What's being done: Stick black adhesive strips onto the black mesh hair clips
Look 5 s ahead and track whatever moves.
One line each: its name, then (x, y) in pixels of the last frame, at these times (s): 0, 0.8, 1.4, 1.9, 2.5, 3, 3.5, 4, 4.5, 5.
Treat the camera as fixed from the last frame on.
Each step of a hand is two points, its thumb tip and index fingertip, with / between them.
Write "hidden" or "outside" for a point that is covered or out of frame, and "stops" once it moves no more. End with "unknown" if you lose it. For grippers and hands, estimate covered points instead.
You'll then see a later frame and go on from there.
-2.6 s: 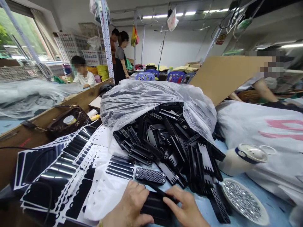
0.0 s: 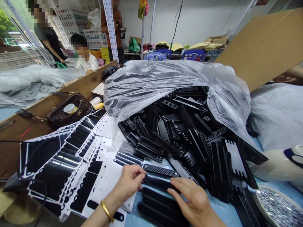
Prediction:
black adhesive strip: (158, 181) (158, 183) (157, 182) (157, 181) (157, 184) (158, 184) (159, 184) (165, 182) (162, 183) (161, 185)
right hand: (172, 185)/(168, 183) (171, 187)/(166, 186) (169, 189)/(166, 187) (168, 187)/(166, 183) (176, 190)/(177, 185) unknown

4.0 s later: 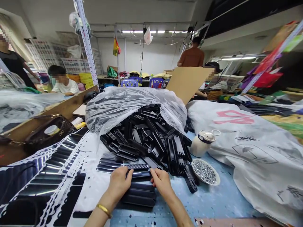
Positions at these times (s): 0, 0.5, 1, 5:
left hand: (130, 169)/(130, 176) (132, 179)/(133, 176) (126, 176)/(132, 172) (129, 177)/(131, 178)
right hand: (150, 167)/(151, 179) (150, 167)/(150, 178) (153, 170)/(153, 175) (202, 161)/(204, 162)

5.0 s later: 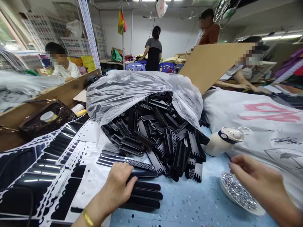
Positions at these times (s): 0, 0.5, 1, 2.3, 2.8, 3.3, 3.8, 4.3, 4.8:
black adhesive strip: (140, 173) (149, 174) (150, 176) stops
black hair clip: (140, 175) (149, 175) (150, 177) stops
thin black pick tool: (231, 160) (171, 186) (161, 175) (157, 173) (156, 175) (155, 176) (157, 178) (159, 179) (156, 177)
left hand: (133, 175)/(134, 176) (142, 177)/(146, 180) (147, 179)/(147, 180) (146, 180)/(146, 183) stops
right hand: (223, 163)/(226, 166) (167, 187)/(162, 183) (164, 180)/(158, 178) (160, 175)/(155, 178) (161, 180)/(156, 182) (160, 180)/(155, 187) (158, 181)/(154, 194) (160, 180)/(156, 184) (160, 178)/(157, 187)

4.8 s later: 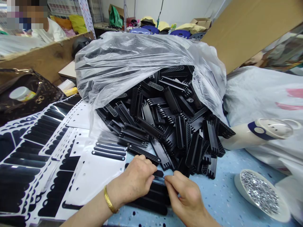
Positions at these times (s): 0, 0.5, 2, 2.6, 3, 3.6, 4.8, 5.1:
black adhesive strip: (157, 173) hidden (154, 172) (153, 171) (153, 171) (153, 172) (148, 171) (148, 172)
black hair clip: (157, 175) hidden (154, 174) (153, 172) (153, 172) (153, 174) (148, 173) (148, 173)
thin black pick tool: (166, 180) hidden hidden (223, 197) (221, 206) (218, 206) stops
left hand: (150, 176)/(154, 178) (149, 175)/(150, 182) (156, 177)/(158, 172) (154, 176)/(160, 175) (156, 176)/(160, 176) (148, 174)/(152, 172) (139, 171)/(143, 168) (140, 170)/(144, 168)
right hand: (170, 177)/(165, 187) (169, 184)/(160, 187) (159, 174)/(165, 189) (224, 198)/(214, 191) (221, 199)/(215, 195) (158, 171)/(163, 180) (161, 172)/(166, 181) (161, 173)/(166, 182)

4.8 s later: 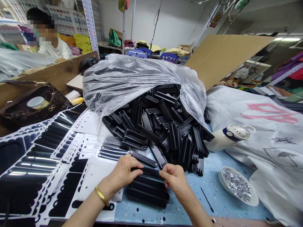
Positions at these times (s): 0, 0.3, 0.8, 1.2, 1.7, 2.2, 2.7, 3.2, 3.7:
left hand: (141, 171)/(144, 168) (141, 171)/(144, 169) (141, 171)/(144, 169) (142, 171)/(145, 169) (141, 171)/(145, 169) (141, 171)/(144, 169) (141, 171)/(144, 169) (140, 171)/(144, 168) (153, 171)/(144, 168)
right hand: (159, 170)/(164, 178) (159, 171)/(164, 178) (159, 171)/(164, 178) (159, 171)/(164, 178) (158, 171)/(164, 178) (158, 172)/(164, 178) (161, 168)/(165, 179) (155, 168)/(155, 174) (159, 170)/(154, 172)

